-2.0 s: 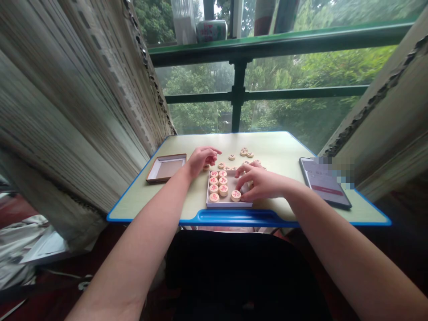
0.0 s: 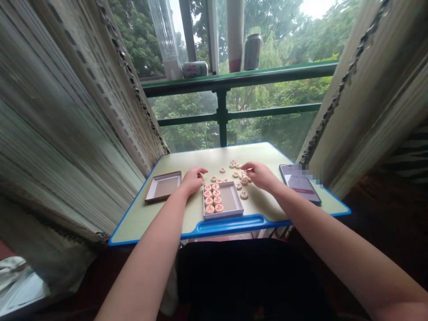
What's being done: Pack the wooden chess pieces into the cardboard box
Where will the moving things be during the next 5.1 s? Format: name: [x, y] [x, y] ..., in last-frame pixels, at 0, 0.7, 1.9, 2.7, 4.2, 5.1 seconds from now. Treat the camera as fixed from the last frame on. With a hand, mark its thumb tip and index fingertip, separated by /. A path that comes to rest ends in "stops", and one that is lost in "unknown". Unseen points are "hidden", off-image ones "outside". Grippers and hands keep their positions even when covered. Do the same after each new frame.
open cardboard box: [223, 200] [223, 200] [222, 200] [222, 200] [213, 203] [213, 203]
left hand: [200, 181]/[208, 173] [203, 173]/[208, 171] [214, 181]/[212, 185] [213, 181]/[212, 183] [215, 173]/[216, 169] [213, 172]/[219, 174]
right hand: [246, 172]/[238, 171] [235, 178]/[232, 173] [247, 169]/[240, 163] [236, 172]/[232, 172] [234, 181]/[228, 173] [232, 178]/[225, 172]

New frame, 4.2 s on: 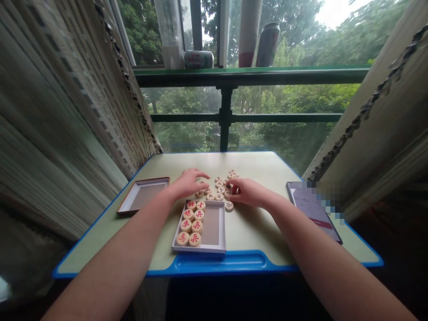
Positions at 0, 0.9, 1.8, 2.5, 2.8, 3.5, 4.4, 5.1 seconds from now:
wooden chess piece with black character: hidden hidden hidden hidden hidden [230, 188] [220, 203] [214, 212]
left hand: [208, 185]/[210, 179] [207, 183]/[214, 185] [209, 185]/[214, 190] [216, 177]/[213, 190] [212, 171]/[211, 183] [216, 179]/[214, 190] [213, 188]/[202, 198] [216, 191]/[200, 200]
right hand: [230, 198]/[225, 187] [228, 193]/[221, 185] [225, 193]/[224, 189] [226, 191]/[224, 187] [223, 193]/[219, 192] [233, 190]/[224, 185] [221, 209]/[219, 202] [218, 215]/[211, 212]

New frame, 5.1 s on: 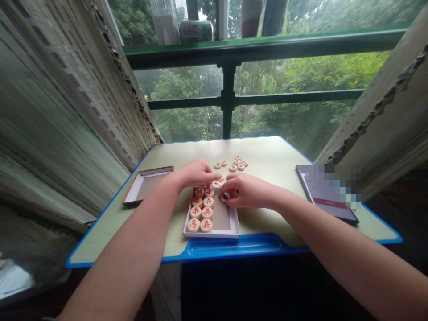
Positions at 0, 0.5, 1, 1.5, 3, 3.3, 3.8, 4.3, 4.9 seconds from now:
wooden chess piece with black character: hidden hidden hidden [232, 177] [228, 192] stops
left hand: [224, 177]/[208, 187] [224, 178]/[208, 187] [224, 179]/[208, 188] [225, 183]/[208, 188] [223, 177]/[209, 187] [221, 175]/[208, 184] [213, 175]/[222, 176] [205, 167]/[210, 165] [207, 174]/[216, 168]
right hand: [228, 201]/[220, 198] [232, 199]/[224, 199] [234, 181]/[228, 182] [231, 178]/[231, 173] [227, 198]/[224, 194] [228, 197]/[223, 193] [242, 171]/[233, 171] [242, 168]/[235, 163] [241, 171]/[232, 168]

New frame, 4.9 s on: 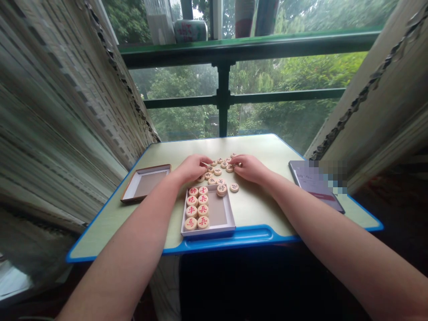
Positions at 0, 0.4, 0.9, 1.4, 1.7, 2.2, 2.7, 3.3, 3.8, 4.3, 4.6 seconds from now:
wooden chess piece with black character: hidden hidden hidden hidden hidden hidden hidden hidden [231, 170] [225, 187] [219, 203]
left hand: [203, 171]/[212, 165] [210, 171]/[206, 171] [213, 172]/[211, 170] [218, 176]/[217, 173] [219, 176]/[218, 173] [215, 169]/[218, 164] [209, 166]/[213, 165] [222, 173]/[214, 179] [218, 184]/[215, 185] [210, 183]/[209, 186] [209, 184]/[209, 185]
right hand: [236, 167]/[228, 165] [231, 172]/[221, 170] [231, 173]/[223, 169] [233, 167]/[229, 169] [240, 159]/[237, 149] [227, 168]/[221, 164] [228, 169]/[222, 170] [224, 172]/[223, 169] [228, 170]/[227, 167] [221, 170]/[218, 167] [223, 212]/[217, 205]

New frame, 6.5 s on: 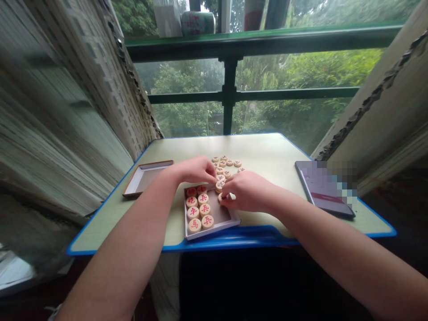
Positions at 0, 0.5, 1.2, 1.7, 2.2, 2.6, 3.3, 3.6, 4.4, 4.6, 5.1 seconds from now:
wooden chess piece with black character: hidden hidden hidden hidden [230, 176] [231, 176] [232, 174] [235, 172] [225, 193] stops
left hand: [215, 182]/[212, 184] [216, 183]/[213, 184] [216, 183]/[213, 184] [220, 178]/[216, 180] [216, 174]/[217, 173] [210, 168]/[216, 169] stops
right hand: [225, 200]/[227, 201] [224, 192]/[223, 192] [222, 188]/[223, 186] [230, 168]/[223, 166] [232, 167]/[227, 168] [230, 176]/[229, 175] [231, 176]/[232, 172] [235, 176]/[231, 172] [226, 200]/[222, 196] stops

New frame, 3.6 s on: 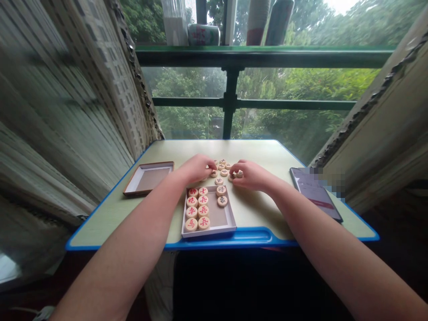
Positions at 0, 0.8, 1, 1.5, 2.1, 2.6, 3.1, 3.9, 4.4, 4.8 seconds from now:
wooden chess piece with black character: [233, 176] [223, 195] stops
left hand: [211, 171]/[217, 171] [211, 170]/[217, 171] [211, 170]/[217, 171] [211, 170]/[216, 172] [212, 171]/[217, 172] [212, 171]/[216, 171] [212, 170]/[215, 171] [204, 169]/[213, 166] [222, 180]/[220, 163] [217, 173]/[216, 162]
right hand: [233, 179]/[230, 175] [224, 201]/[221, 197] [224, 202]/[223, 198] [225, 203]/[221, 199] [224, 198]/[221, 194] [235, 172]/[227, 168] [236, 174]/[231, 169] [235, 170]/[231, 164] [235, 173]/[228, 164] [224, 175]/[221, 166]

